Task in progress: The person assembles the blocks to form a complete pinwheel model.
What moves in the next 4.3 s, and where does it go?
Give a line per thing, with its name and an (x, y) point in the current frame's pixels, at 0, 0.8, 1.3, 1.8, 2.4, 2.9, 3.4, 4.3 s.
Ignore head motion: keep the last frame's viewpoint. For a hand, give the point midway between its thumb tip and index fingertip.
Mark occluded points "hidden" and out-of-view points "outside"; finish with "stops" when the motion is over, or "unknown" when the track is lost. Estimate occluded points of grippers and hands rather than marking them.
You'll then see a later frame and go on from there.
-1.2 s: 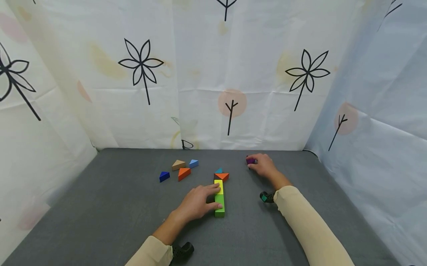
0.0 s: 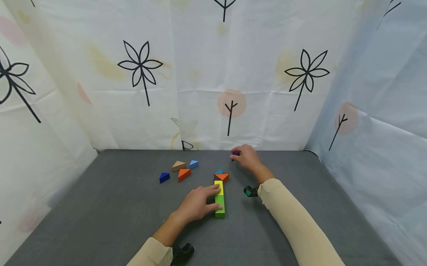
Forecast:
purple triangular block: (236, 153) (220, 160) (217, 163) (218, 164) (217, 166) stops
right hand: (230, 155) (214, 162) (218, 160) (219, 162) (218, 166) (218, 167) (221, 164) (222, 186)

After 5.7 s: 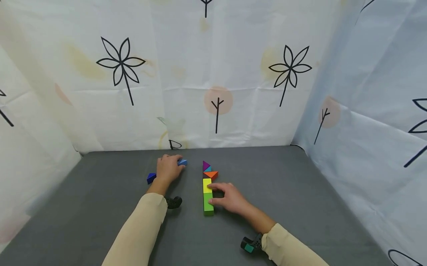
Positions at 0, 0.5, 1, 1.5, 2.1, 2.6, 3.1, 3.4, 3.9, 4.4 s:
light blue triangular block: (183, 162) (187, 163) (195, 170) (195, 170) (198, 169) stops
left hand: (182, 162) (184, 163) (194, 169) (192, 169) (196, 169) (197, 168) (197, 167) (190, 162) (175, 162) (172, 169)

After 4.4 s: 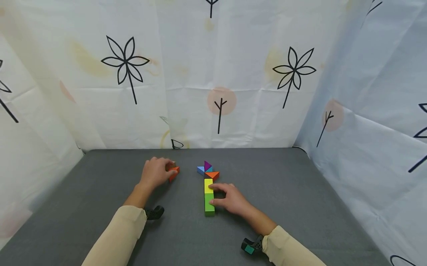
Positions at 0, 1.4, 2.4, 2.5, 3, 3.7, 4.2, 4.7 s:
orange triangular block: (175, 173) (187, 171) (196, 172) stops
left hand: (174, 169) (185, 172) (196, 170) (196, 170) (197, 169) (198, 170) (195, 167) (182, 161)

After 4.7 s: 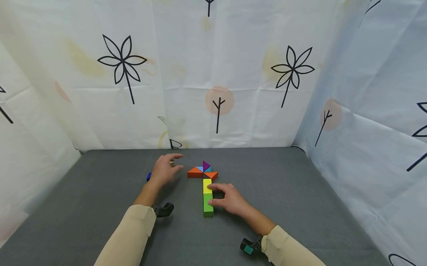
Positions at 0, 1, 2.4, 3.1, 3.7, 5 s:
dark blue triangular block: (149, 177) (152, 175) (160, 172) (178, 174) (189, 180) (198, 178)
left hand: (181, 162) (153, 173) (158, 172) (176, 173) (188, 181) (195, 180)

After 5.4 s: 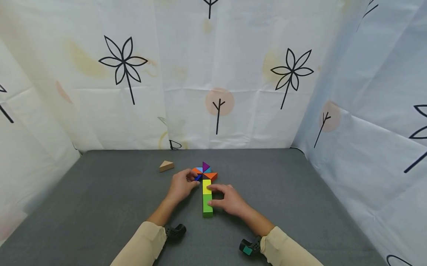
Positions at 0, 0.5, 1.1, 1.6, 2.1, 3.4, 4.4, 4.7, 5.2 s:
natural wood triangular block: (166, 166) (166, 166) (166, 166) (166, 166) (166, 166) (166, 166) (169, 166) (171, 165) (178, 170)
left hand: (197, 181) (196, 180) (195, 178) (195, 179) (195, 179) (171, 162) (166, 165) (170, 165) (177, 169)

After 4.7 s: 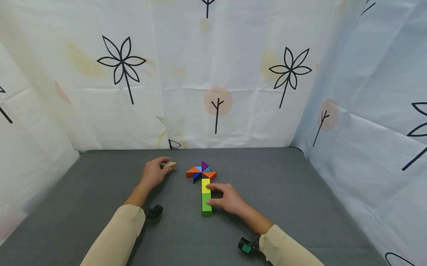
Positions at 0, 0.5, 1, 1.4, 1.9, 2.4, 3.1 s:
natural wood triangular block: (169, 165) (177, 169) (185, 178) (190, 184) (194, 188) (198, 188) (199, 185)
left hand: (169, 164) (176, 169) (184, 178) (190, 184) (191, 190) (196, 194) (200, 188)

